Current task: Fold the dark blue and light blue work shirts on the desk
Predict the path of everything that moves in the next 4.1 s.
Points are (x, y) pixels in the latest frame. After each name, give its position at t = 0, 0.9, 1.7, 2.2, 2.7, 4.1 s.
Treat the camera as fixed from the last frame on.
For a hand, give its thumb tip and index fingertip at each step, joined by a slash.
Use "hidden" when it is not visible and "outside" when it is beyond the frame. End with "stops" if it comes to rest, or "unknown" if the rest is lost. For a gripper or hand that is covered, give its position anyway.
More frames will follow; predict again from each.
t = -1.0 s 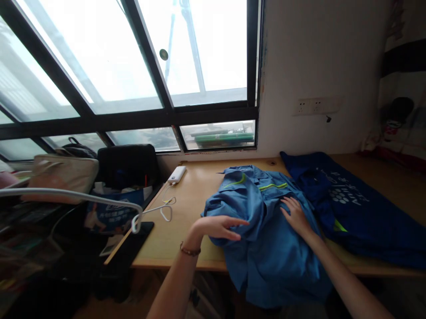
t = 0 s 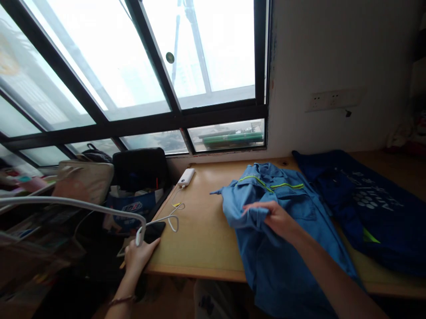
light blue work shirt: (285, 230) (277, 227) (281, 205) (288, 217) hidden (287, 221)
black smartphone: (148, 237) (143, 248) (145, 246) (144, 242) hidden (145, 242)
left hand: (157, 236)/(143, 234) (144, 261)/(126, 248) (153, 251)/(130, 242) (151, 246)/(134, 237) unknown
right hand: (253, 211)/(246, 215) (253, 226)/(248, 213) (256, 194)/(257, 186) (253, 245)/(248, 224) unknown

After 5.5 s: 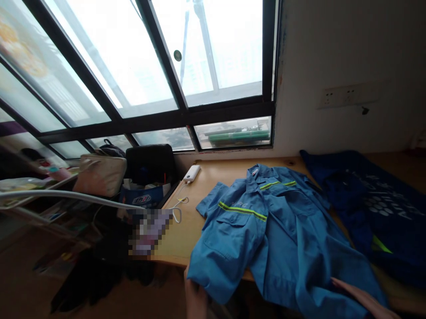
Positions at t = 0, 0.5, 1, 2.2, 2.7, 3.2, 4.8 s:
light blue work shirt: (276, 232) (281, 208) (282, 208) (275, 226) (276, 229) (268, 231) (265, 236)
left hand: (205, 272)/(201, 261) (231, 208)/(232, 205) (224, 214)/(231, 213) (222, 240)/(224, 239) (227, 237)/(224, 242) (197, 265)/(194, 267) (255, 198)/(250, 189)

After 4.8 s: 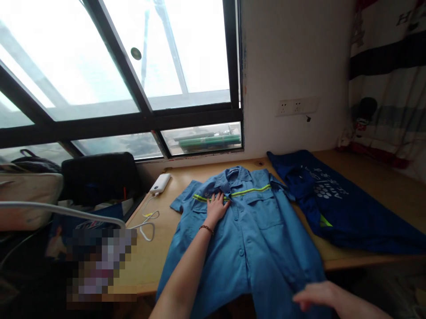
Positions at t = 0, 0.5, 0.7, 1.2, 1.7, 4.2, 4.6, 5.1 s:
light blue work shirt: (241, 237) (241, 236) (241, 232) (247, 227) (247, 228) (250, 219) stops
left hand: (230, 201)/(225, 193) (233, 203)/(232, 193) (235, 196)/(232, 189) (235, 207)/(236, 198) (236, 232)/(233, 217) (178, 276)/(194, 258) (211, 282)/(214, 271) (222, 290)/(222, 283)

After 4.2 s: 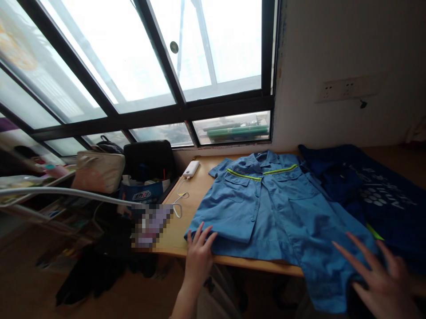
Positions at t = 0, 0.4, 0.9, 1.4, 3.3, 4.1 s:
black smartphone: (152, 226) (152, 226) (152, 226) (152, 226) (156, 215) (153, 220)
left hand: (206, 247)/(219, 236) (234, 259)/(237, 251) (244, 269)/(245, 263) (272, 271)/(279, 273) (164, 213)/(152, 210) (204, 243)/(208, 230)

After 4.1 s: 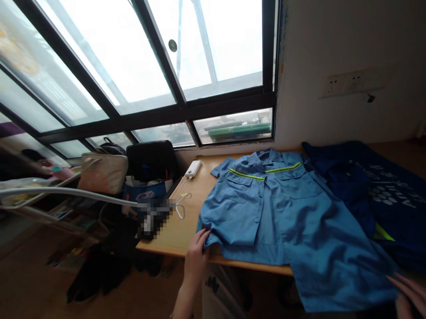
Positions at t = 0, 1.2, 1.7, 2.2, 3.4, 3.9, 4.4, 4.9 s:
light blue work shirt: (283, 211) (278, 215) (273, 215) (268, 216) (273, 217) stops
left hand: (207, 244)/(210, 230) (190, 261)/(192, 252) (192, 268)/(196, 254) (200, 280)/(206, 275) (226, 238)/(222, 228) (195, 251)/(196, 248) (169, 273)/(173, 269) (221, 270)/(224, 260)

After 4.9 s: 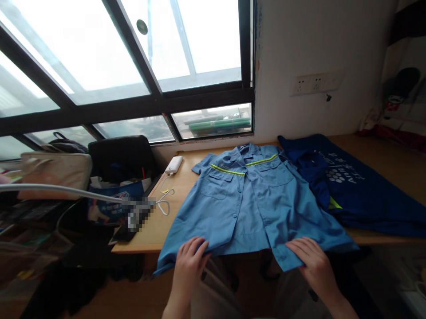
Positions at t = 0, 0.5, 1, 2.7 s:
light blue work shirt: (252, 204) (250, 210) (250, 216) (244, 210)
left hand: (207, 255)/(209, 245) (219, 235)/(227, 244) (243, 203)/(244, 201) (241, 173)/(240, 173)
right hand: (298, 255)/(286, 246) (289, 261)/(276, 254) outside (250, 173)/(246, 171)

